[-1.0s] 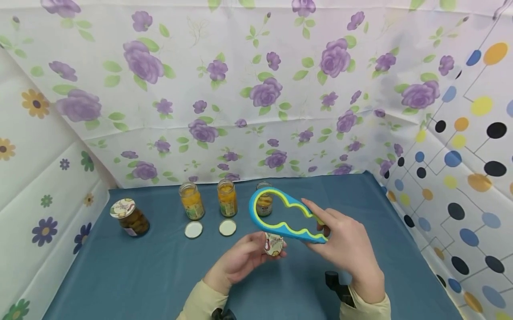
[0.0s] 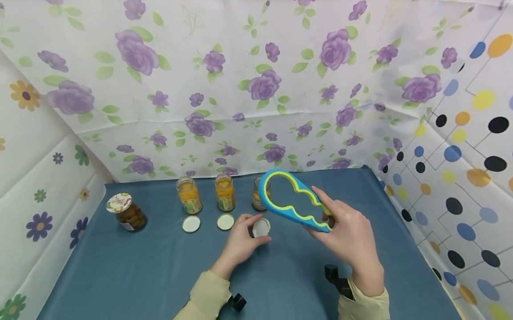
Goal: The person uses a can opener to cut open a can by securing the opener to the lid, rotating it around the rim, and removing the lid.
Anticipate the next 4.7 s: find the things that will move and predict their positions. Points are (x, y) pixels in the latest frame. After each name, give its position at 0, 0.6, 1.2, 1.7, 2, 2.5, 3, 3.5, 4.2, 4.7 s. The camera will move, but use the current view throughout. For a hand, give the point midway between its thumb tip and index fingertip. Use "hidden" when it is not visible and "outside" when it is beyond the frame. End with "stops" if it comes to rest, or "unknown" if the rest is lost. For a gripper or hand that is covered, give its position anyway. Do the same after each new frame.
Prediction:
left hand: (263, 224) (264, 222) (263, 219) (261, 221) (259, 224) (243, 223) (171, 198) (109, 203) (129, 207) (131, 208)

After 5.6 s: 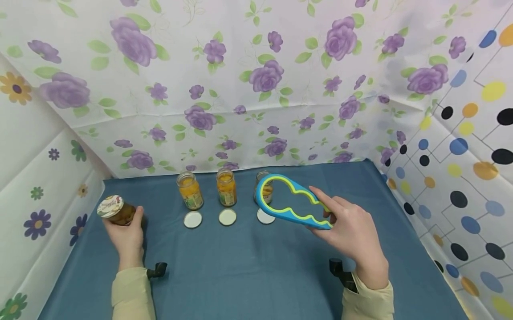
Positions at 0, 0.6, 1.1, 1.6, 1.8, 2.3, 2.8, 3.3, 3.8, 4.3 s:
blue and yellow jar opener: (293, 202) (291, 202) (288, 203) (272, 214) (266, 219) (264, 225) (265, 225) (265, 226) (265, 227) (266, 242)
glass jar of dark brown food: (121, 214) (136, 207) (196, 208) (255, 228) (262, 236) (267, 241) (267, 243) (267, 244) (267, 245) (270, 256)
white jar lid with colorful print: (110, 205) (126, 197) (189, 196) (259, 215) (265, 221) (271, 226) (271, 226) (271, 227) (272, 228) (272, 241)
left hand: (124, 204) (144, 195) (204, 199) (263, 218) (269, 225) (273, 230) (274, 232) (274, 233) (275, 235) (278, 249)
right hand: (305, 207) (304, 208) (300, 208) (286, 216) (281, 219) (276, 227) (277, 227) (279, 228) (279, 230) (280, 236)

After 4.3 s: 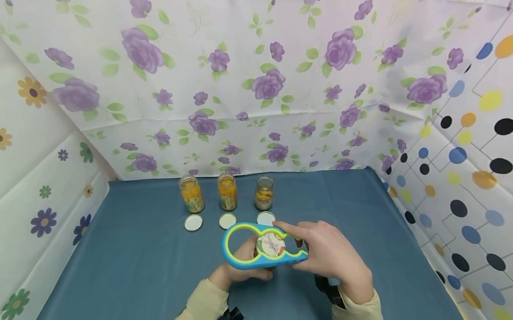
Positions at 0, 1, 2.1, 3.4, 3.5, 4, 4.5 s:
blue and yellow jar opener: (265, 246) (268, 246) (298, 222) (328, 212) (332, 211) (340, 209) (336, 209)
glass jar of dark brown food: (269, 260) (271, 260) (275, 252) (301, 198) (297, 196) (297, 191) (295, 192)
white jar lid with colorful print: (271, 244) (274, 244) (304, 224) (333, 216) (338, 214) (345, 213) (341, 213)
left hand: (277, 253) (278, 252) (280, 246) (300, 199) (298, 196) (295, 188) (289, 191)
right hand: (278, 241) (284, 240) (310, 222) (337, 218) (340, 217) (346, 215) (342, 216)

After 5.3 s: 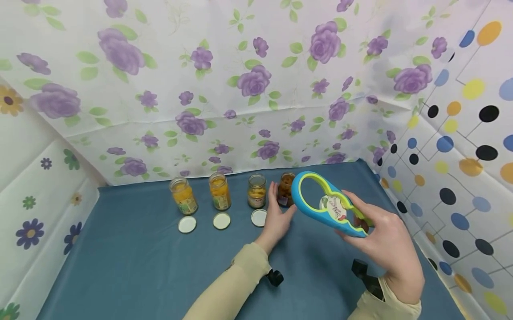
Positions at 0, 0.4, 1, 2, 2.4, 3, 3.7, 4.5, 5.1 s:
blue and yellow jar opener: (328, 205) (317, 207) (291, 222) (281, 229) (281, 229) (282, 228) (283, 229) (279, 233) (295, 220)
white jar lid with colorful print: (333, 208) (322, 209) (297, 224) (287, 231) (287, 230) (287, 230) (289, 230) (285, 234) (281, 226)
left hand: (280, 190) (276, 201) (278, 217) stops
right hand: (335, 212) (325, 212) (302, 222) (294, 228) (293, 228) (294, 227) (296, 227) (292, 230) (309, 220)

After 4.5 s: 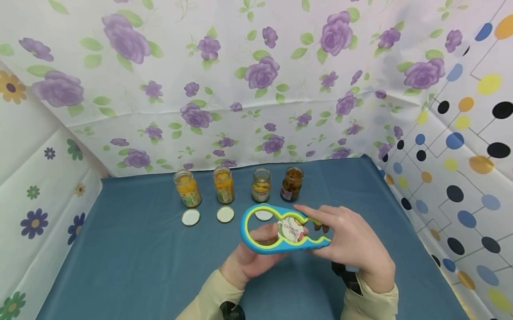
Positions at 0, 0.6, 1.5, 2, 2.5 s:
blue and yellow jar opener: (285, 228) (301, 216) (333, 201) stops
white jar lid with colorful print: (291, 229) (287, 221) (291, 213) stops
left hand: (287, 218) (285, 215) (291, 208) stops
right hand: (299, 226) (316, 215) (342, 208) stops

